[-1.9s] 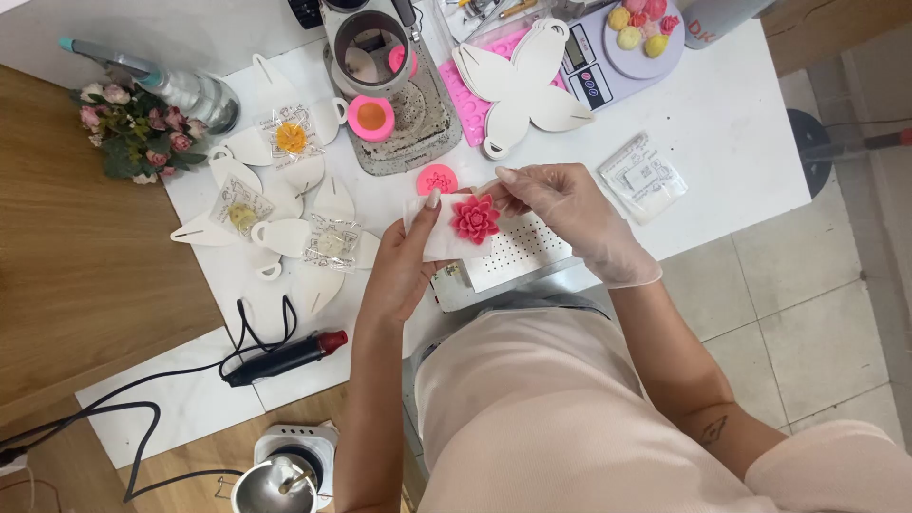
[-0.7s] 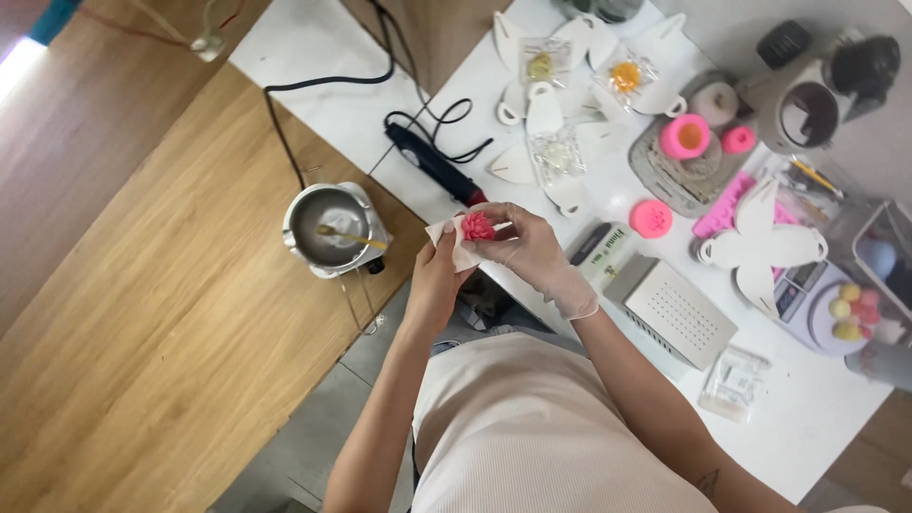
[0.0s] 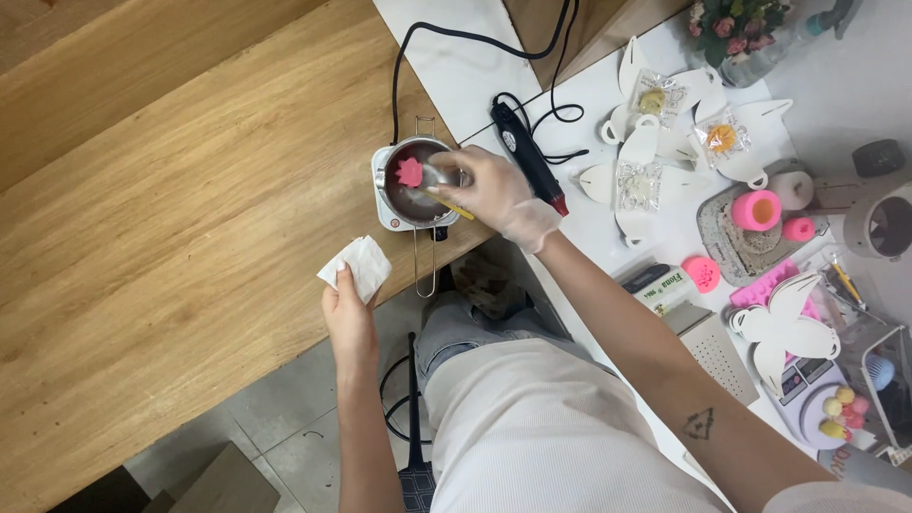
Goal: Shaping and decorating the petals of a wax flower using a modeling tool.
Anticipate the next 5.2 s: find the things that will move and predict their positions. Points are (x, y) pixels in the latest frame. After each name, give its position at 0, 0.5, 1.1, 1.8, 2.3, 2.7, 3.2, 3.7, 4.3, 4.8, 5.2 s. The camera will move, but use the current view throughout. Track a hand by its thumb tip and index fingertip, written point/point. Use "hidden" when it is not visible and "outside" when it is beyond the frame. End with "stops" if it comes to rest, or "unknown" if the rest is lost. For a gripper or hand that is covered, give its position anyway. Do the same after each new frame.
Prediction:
white paper tissue: (358, 268) (474, 225) (541, 261) (507, 295) (513, 329) (554, 301) (547, 300) (507, 330) (441, 384) (374, 371) (370, 367)
left hand: (339, 265)/(355, 250) (458, 211)/(488, 205) (560, 261)/(561, 250) (464, 261)/(503, 270) (474, 298)/(503, 297) (519, 309)/(519, 297) (523, 314)/(517, 307) (486, 348)/(487, 340) (425, 393)/(431, 384) (374, 392)/(372, 375) (370, 387)/(369, 370)
right hand: (431, 194)/(434, 164) (639, 236)/(498, 185) (584, 244)/(584, 230) (535, 274)/(531, 275) (536, 306)/(532, 300) (537, 313)/(541, 287) (539, 318)/(530, 293) (494, 349)/(486, 329) (451, 410)/(436, 397) (456, 231)/(441, 236) (453, 221)/(438, 226)

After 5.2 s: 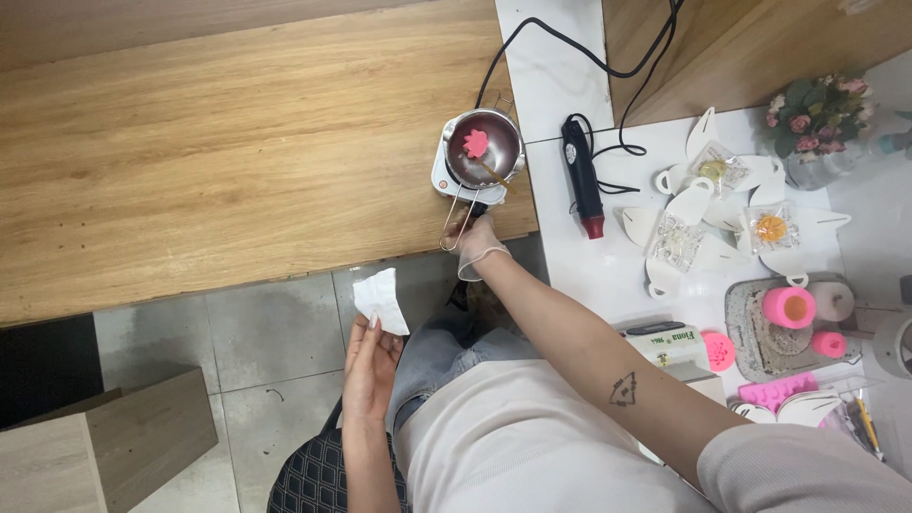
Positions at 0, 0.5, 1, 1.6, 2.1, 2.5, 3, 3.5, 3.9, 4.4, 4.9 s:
white paper tissue: (379, 301) (399, 312) (421, 311) (421, 320) (419, 329) (437, 311) (538, 280) (773, 296) (798, 357) (834, 431) (807, 411)
gold stirring spoon: (493, 174) (493, 174) (485, 190) (504, 152) (505, 168) stops
left hand: (373, 320)/(376, 306) (388, 329)/(394, 318) (408, 331)/(394, 299) (406, 338)/(401, 310) (407, 350)/(400, 309) (463, 346)/(456, 283) (621, 295)/(594, 260) (833, 355)/(841, 314) (846, 421)/(823, 396) (859, 496)/(854, 472) (801, 472)/(790, 459)
right hand: (480, 213)/(467, 210) (500, 230)/(473, 237) (490, 197)/(503, 193) (526, 153)/(521, 142) (525, 163)/(518, 156) (588, 194)/(541, 191) (810, 327)/(653, 314) (830, 344)/(726, 283) (889, 443)/(817, 412) (835, 472)/(816, 474) (847, 486)/(814, 491)

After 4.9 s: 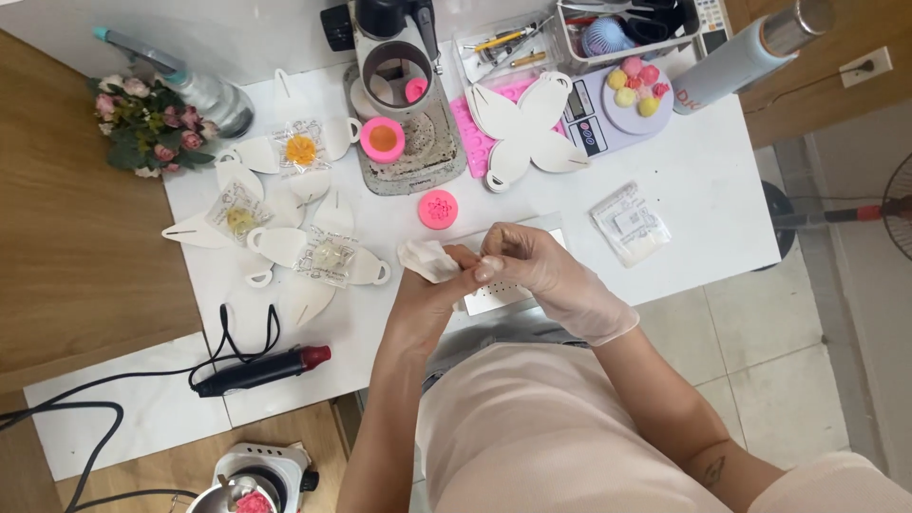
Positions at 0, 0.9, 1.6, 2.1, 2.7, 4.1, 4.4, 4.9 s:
white paper tissue: (426, 261) (402, 233) (362, 249) (370, 240) (367, 240) (334, 230) (341, 232) (424, 167)
round translucent white silicone mold: (370, 95) (370, 95) (370, 95) (370, 95) (370, 95) (377, 84) (405, 101) (457, 156)
left hand: (483, 272)/(476, 273) (398, 238)/(411, 233) (356, 250)/(354, 234) (366, 246)/(366, 222) (363, 247)/(363, 223) (312, 234)/(324, 231) (327, 231)/(331, 230) (422, 191)/(445, 188)
right hand: (482, 265)/(498, 268) (458, 184)/(438, 208) (384, 193)/(395, 153) (386, 194)/(386, 144) (369, 147)/(382, 89) (362, 96)/(387, 72) (397, 120)/(422, 107) (443, 187)/(493, 154)

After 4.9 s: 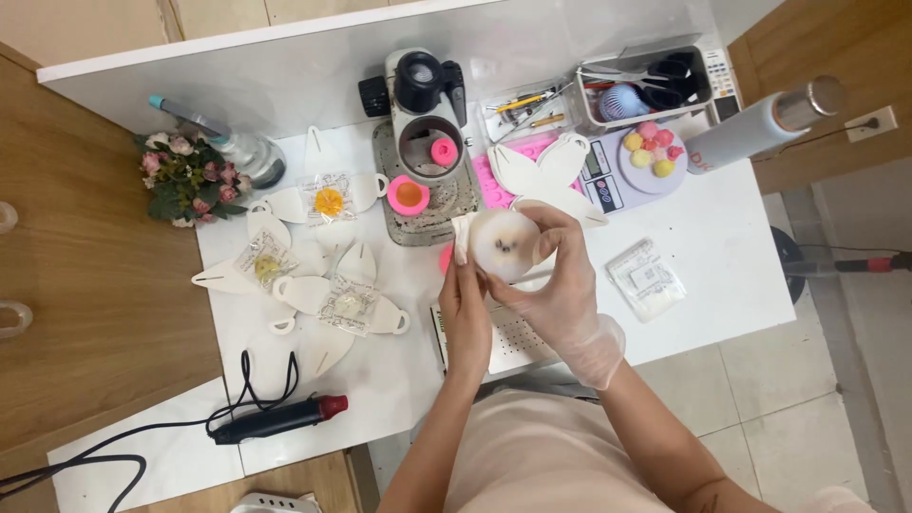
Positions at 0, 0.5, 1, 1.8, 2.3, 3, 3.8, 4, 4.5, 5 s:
white paper tissue: (463, 237) (485, 283) (529, 298) (506, 283) (495, 288) (468, 255) (495, 255) (510, 260) (502, 262) (531, 247)
round translucent white silicone mold: (504, 244) (563, 291) (560, 297) (538, 289) (526, 288) (512, 265) (554, 227) (549, 224) (535, 243) (564, 241)
left hand: (462, 263)/(483, 255) (465, 285)/(501, 271) (537, 318)/(500, 250) (528, 294)/(517, 266) (511, 289)/(515, 276) (458, 266)/(477, 253) (465, 258)/(506, 237) (501, 281)/(521, 253) (518, 275)/(510, 238) (538, 264)/(542, 231)
right hand: (489, 271)/(544, 247) (544, 342)/(634, 325) (556, 352)/(643, 342) (588, 272)/(556, 287) (581, 269)/(560, 291) (567, 256)/(541, 273) (610, 255)/(566, 250) (599, 256)/(561, 246) (594, 285)/(566, 264) (637, 252)/(599, 247)

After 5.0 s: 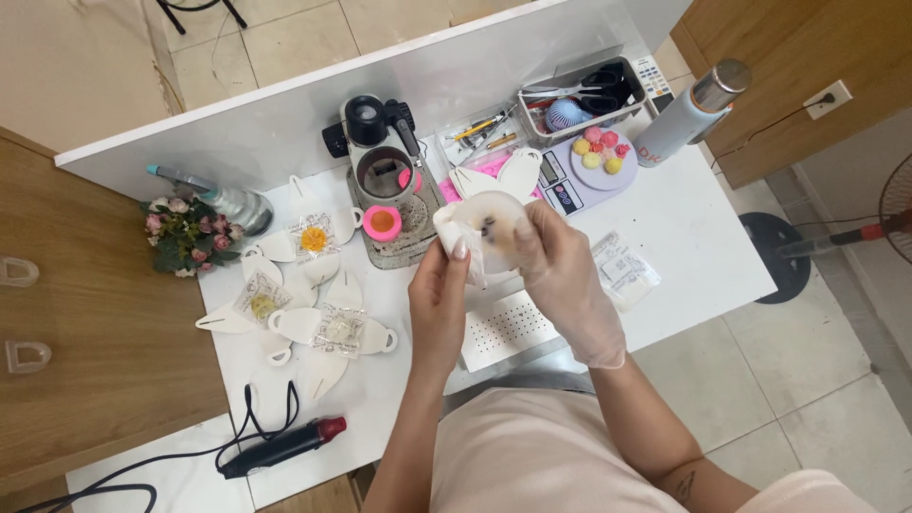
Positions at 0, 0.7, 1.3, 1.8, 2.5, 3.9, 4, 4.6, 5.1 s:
white paper tissue: (456, 238) (443, 197) (483, 211) (436, 252) (440, 267) (430, 261) (436, 263) (435, 262) (466, 273)
round translucent white silicone mold: (489, 231) (483, 213) (500, 223) (525, 244) (501, 259) (468, 286) (475, 289) (473, 287) (491, 312)
left hand: (461, 250)/(467, 225) (439, 213)/(458, 207) (523, 227)/(461, 186) (421, 253)/(445, 243) (430, 270)/(458, 251) (434, 284)/(446, 263) (440, 286)/(451, 263) (436, 285)/(453, 268) (455, 290)/(470, 274)
right hand: (519, 216)/(507, 226) (525, 209)/(512, 223) (518, 197)/(507, 222) (558, 234)/(519, 240) (540, 260)/(508, 267) (523, 266)/(506, 282) (493, 280)/(496, 279) (505, 270)/(493, 279) (500, 272)/(491, 288)

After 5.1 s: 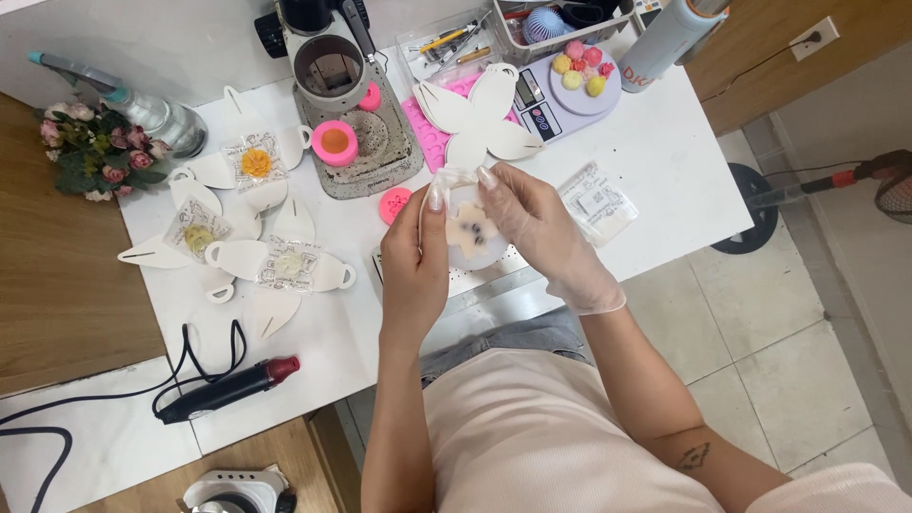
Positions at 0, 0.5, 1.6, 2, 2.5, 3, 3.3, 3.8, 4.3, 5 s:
white paper tissue: (445, 184) (446, 179) (416, 173) (404, 180) (449, 214) (445, 216) (433, 202) (427, 208) (438, 212) (408, 215)
round translucent white silicone mold: (473, 228) (471, 223) (487, 204) (484, 196) (477, 196) (476, 198) (470, 205) (462, 215) (470, 222) (473, 224)
left hand: (433, 201)/(450, 189) (421, 189)/(446, 196) (398, 190)/(419, 176) (398, 194)/(413, 185) (417, 213)/(439, 191) (458, 207)/(451, 188) (445, 203)/(443, 187) (433, 204)/(443, 194) (450, 217)/(448, 196) (397, 209)/(412, 199)
right hand: (483, 178)/(473, 203) (484, 177)/(482, 209) (506, 158)/(470, 165) (511, 153)/(469, 158) (498, 174)/(495, 146) (484, 191)/(489, 160) (486, 192)/(486, 189) (481, 209)/(477, 211) (496, 225)/(485, 209) (496, 223)/(488, 220)

